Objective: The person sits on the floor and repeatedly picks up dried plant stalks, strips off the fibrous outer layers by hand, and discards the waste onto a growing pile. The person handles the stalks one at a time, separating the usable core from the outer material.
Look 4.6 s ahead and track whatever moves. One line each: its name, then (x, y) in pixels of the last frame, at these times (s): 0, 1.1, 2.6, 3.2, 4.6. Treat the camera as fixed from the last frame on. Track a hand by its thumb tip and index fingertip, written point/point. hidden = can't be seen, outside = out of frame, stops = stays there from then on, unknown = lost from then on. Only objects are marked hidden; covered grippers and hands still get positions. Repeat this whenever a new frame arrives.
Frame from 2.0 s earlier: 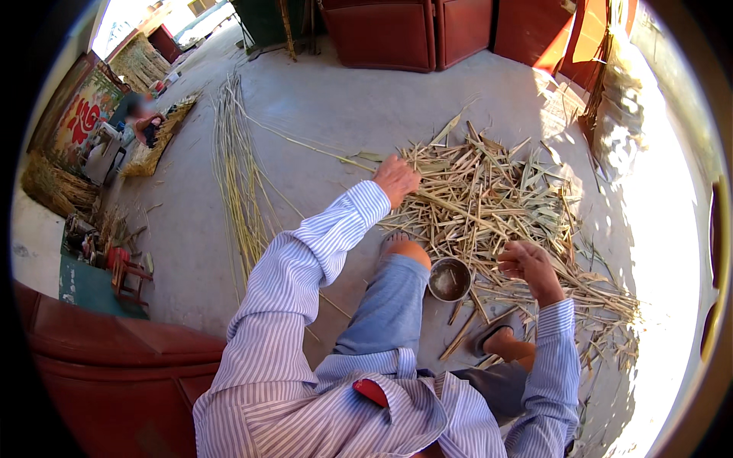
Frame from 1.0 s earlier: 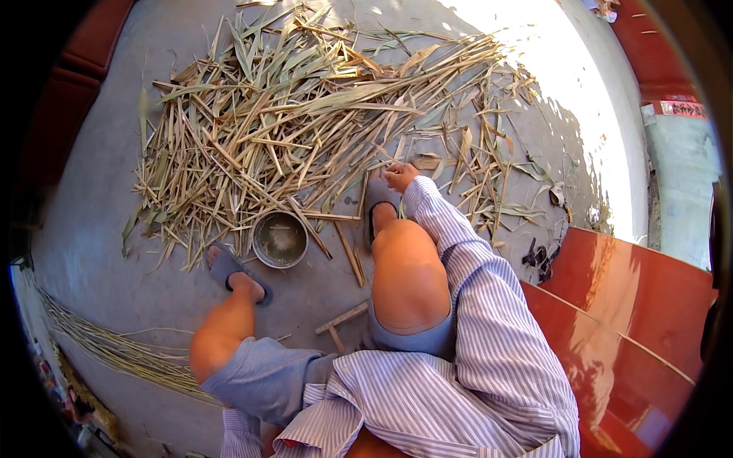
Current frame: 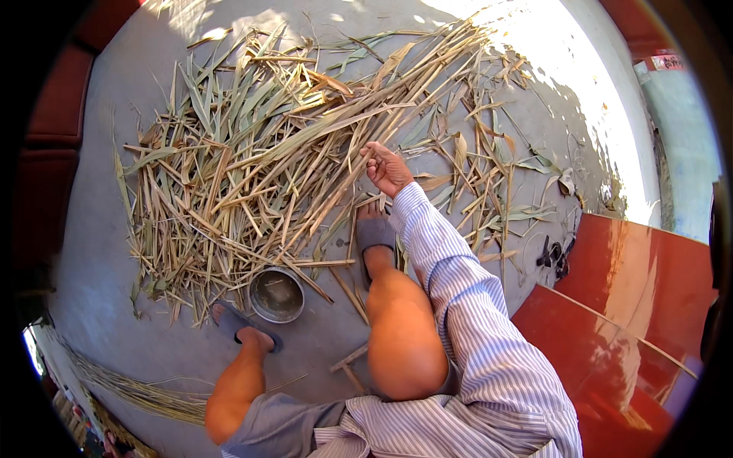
long dried stalk: (366, 158) (160, 298) (159, 290) (126, 275) (160, 296)
left hand: (260, 349)/(257, 347) (158, 342)/(137, 330) (101, 360)/(90, 365) (99, 361)/(90, 365) (101, 301)/(101, 310)
right hand: (377, 141)/(373, 147) (168, 252)/(173, 253) (203, 196)/(207, 209) (251, 133)/(248, 145) (177, 243)/(172, 252)

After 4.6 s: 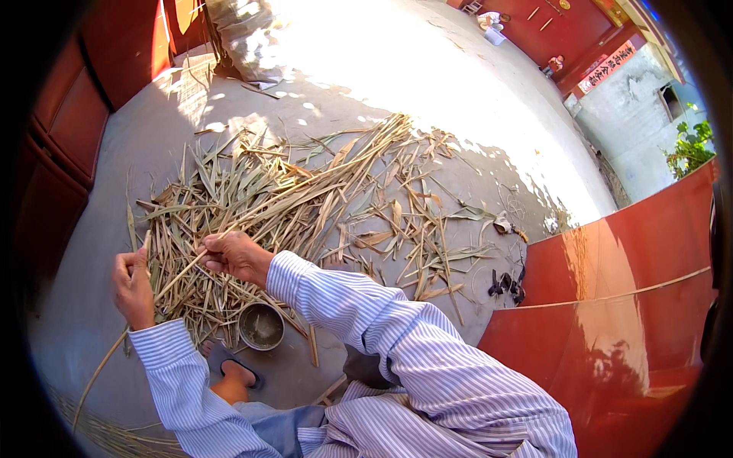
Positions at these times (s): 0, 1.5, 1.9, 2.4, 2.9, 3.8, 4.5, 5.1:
long dried stalk: (189, 267) (175, 244) (181, 252) (195, 243) (214, 228) (237, 197) (241, 198) (236, 200)
left hand: (146, 254)/(140, 264) (141, 273)/(136, 274) (173, 271)/(164, 267) (168, 281)/(164, 279) (130, 255)/(117, 256) (201, 236)/(197, 232) (204, 234)/(199, 228) (208, 230)/(195, 219)
right hand: (208, 237)/(203, 242) (216, 211)/(215, 220) (218, 211)/(216, 216) (209, 221)/(206, 220) (228, 208)/(226, 207) (229, 198)/(228, 200) (255, 179)/(254, 182) (253, 179)/(251, 181)

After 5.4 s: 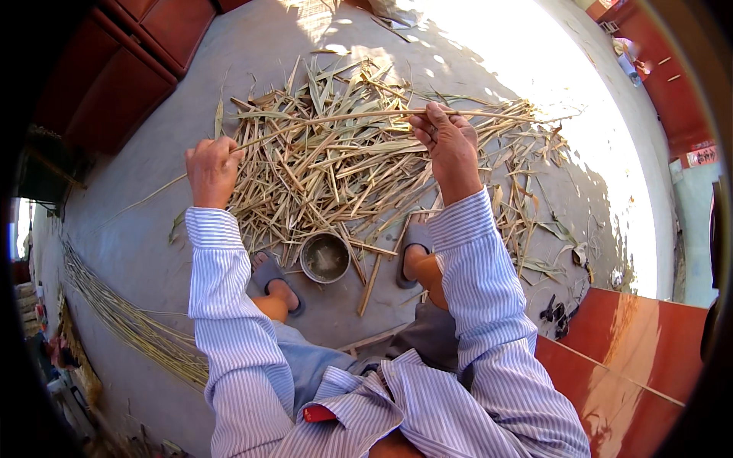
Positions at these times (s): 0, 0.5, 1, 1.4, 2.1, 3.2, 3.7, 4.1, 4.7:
long dried stalk: (338, 117) (357, 134) (361, 137) (357, 130) (347, 136) (342, 144) (343, 137) (353, 143) (361, 138)
left hand: (254, 148)/(246, 145) (328, 142)/(325, 143) (296, 133)/(282, 126) (275, 153)/(270, 151) (340, 146)/(332, 135) (284, 155)/(274, 144) (257, 133)/(254, 133) (316, 143)/(301, 129) (285, 158)/(277, 159)
right hand: (432, 103)/(424, 105) (388, 119)/(384, 118) (392, 119)/(389, 122) (409, 112)/(405, 116) (374, 125)/(371, 127) (387, 126)/(387, 126) (380, 126)/(375, 128) (371, 128)/(367, 132) (397, 117)/(392, 123)

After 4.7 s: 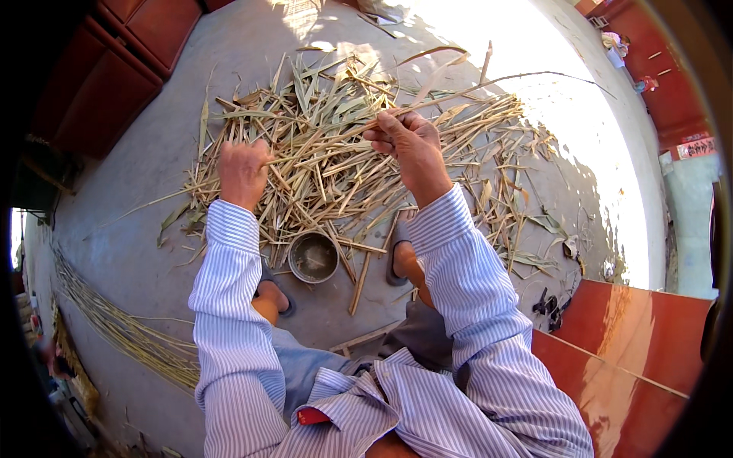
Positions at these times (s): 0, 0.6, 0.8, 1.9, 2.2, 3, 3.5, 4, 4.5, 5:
left hand: (272, 157)/(264, 158) (327, 150)/(324, 157) (323, 156)/(319, 160) (333, 144)/(329, 144) (296, 158)/(292, 159) (293, 124)/(288, 124) (325, 147)/(312, 134) (231, 121)/(227, 121) (288, 156)/(278, 156) (347, 135)/(340, 128)
right hand: (386, 112)/(381, 118) (358, 121)/(356, 132) (367, 121)/(364, 128) (379, 114)/(372, 119) (399, 108)/(394, 113) (383, 115)/(371, 128) (400, 107)/(393, 120) (388, 113)/(380, 119) (421, 102)/(413, 106) (390, 112)/(381, 116)

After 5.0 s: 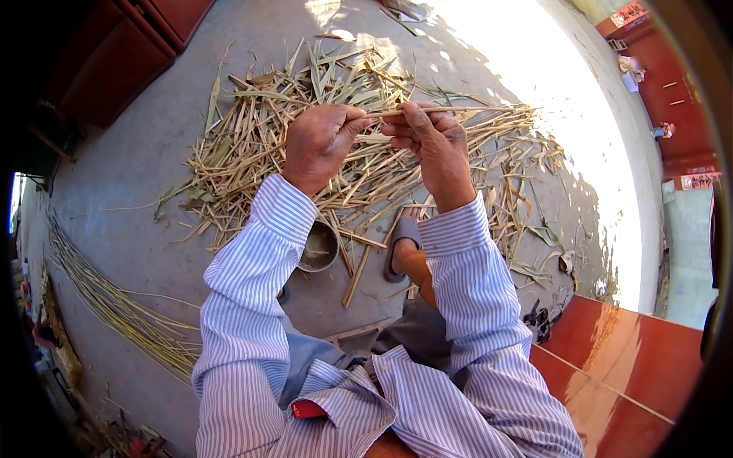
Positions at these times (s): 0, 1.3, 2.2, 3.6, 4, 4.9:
long dried stalk: (369, 114) (374, 122) (388, 119) (143, 349) hidden hidden
left hand: (365, 123)/(358, 115) (304, 99)/(297, 98) (342, 144)/(334, 147) (150, 325)/(148, 323) (182, 263)/(180, 261) (308, 257)/(306, 251)
right hand: (413, 105)/(402, 108) (415, 111)/(411, 110) (461, 116)/(458, 118) (371, 156)/(369, 144) (439, 215)/(437, 216) (417, 193)/(418, 194)

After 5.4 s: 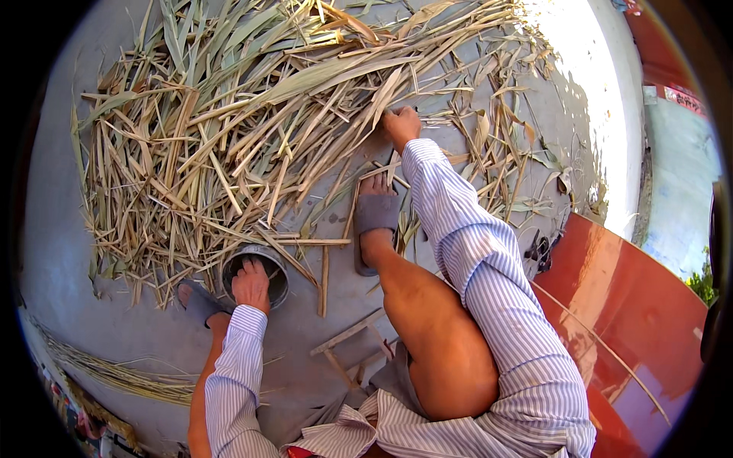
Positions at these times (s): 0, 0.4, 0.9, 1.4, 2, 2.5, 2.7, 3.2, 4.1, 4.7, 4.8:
long dried stalk: hidden (384, 120) (393, 118) (422, 83) (255, 420) (158, 432) (143, 379) (139, 386) (103, 371) (102, 372) (98, 346)
left hand: (256, 278)/(252, 262) (263, 281)/(263, 275) (289, 282)/(289, 280) (272, 289)/(267, 278) unknown
right hand: (382, 110)/(387, 119) (377, 109)/(388, 117) (391, 111)/(394, 117) (461, 34)/(454, 41) (495, 45)/(463, 61) (189, 347)/(193, 328) (190, 259)/(189, 245) (136, 394)/(126, 362) (97, 385)/(80, 292) (85, 361)/(92, 234) (88, 341)/(111, 198)

